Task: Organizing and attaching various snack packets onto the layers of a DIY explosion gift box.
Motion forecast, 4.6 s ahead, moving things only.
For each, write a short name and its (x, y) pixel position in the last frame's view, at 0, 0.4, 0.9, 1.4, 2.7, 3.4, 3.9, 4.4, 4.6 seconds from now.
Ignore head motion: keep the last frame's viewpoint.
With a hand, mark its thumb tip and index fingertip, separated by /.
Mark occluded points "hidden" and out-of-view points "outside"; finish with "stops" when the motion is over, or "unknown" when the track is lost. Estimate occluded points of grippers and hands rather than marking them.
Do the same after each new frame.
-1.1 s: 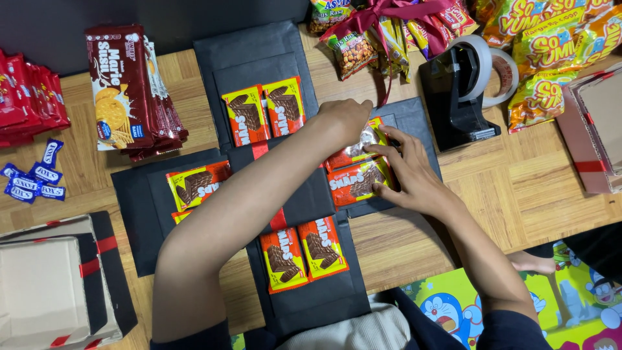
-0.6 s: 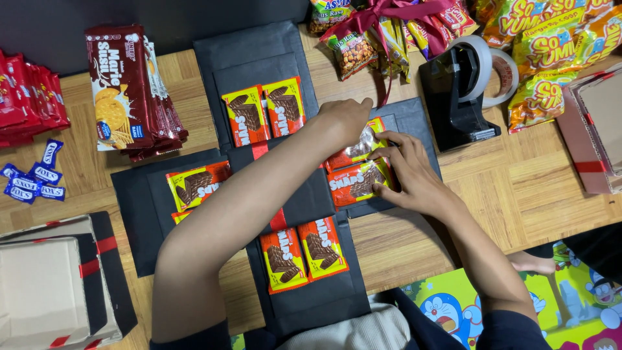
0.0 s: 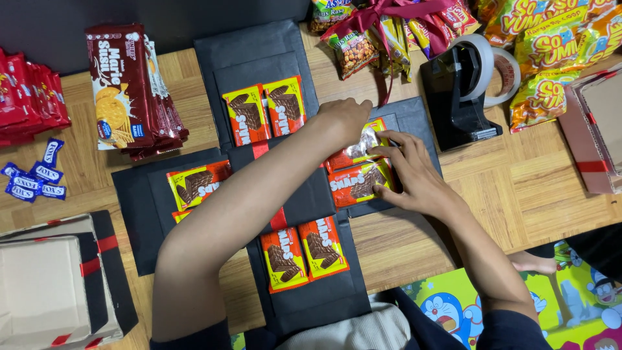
left hand: (350, 129)/(363, 111) (351, 131)/(363, 110) (351, 130)/(364, 110) (351, 132)/(363, 110) (351, 129)/(365, 111) (356, 117)/(365, 103) (326, 172)/(331, 170) (288, 276)/(294, 261) (283, 276)/(288, 262)
right hand: (375, 188)/(370, 151) (374, 188)/(367, 147) (375, 188)/(367, 147) (375, 186)/(368, 147) (375, 185)/(367, 147) (375, 184)/(368, 146) (384, 181)/(385, 168) (331, 258)/(322, 249) (324, 257)/(319, 249)

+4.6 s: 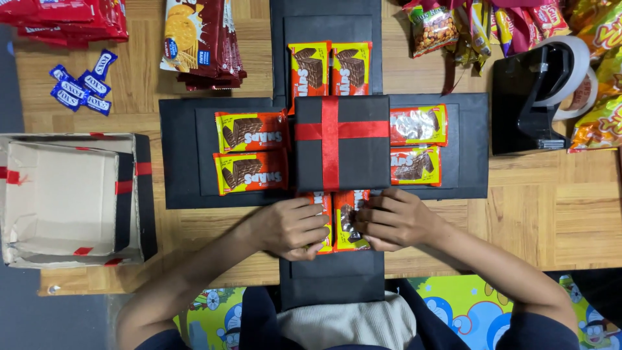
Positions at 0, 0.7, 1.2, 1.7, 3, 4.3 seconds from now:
left hand: (319, 243)/(324, 231) (316, 237)/(322, 228) (310, 228)/(312, 220) (313, 235)/(316, 222) (268, 167)/(263, 117) (259, 142)/(267, 118)
right hand: (366, 233)/(358, 225) (364, 227)/(350, 219) (370, 226)/(361, 221) (370, 230)/(364, 222) (381, 225)/(367, 212) (408, 210)/(410, 208)

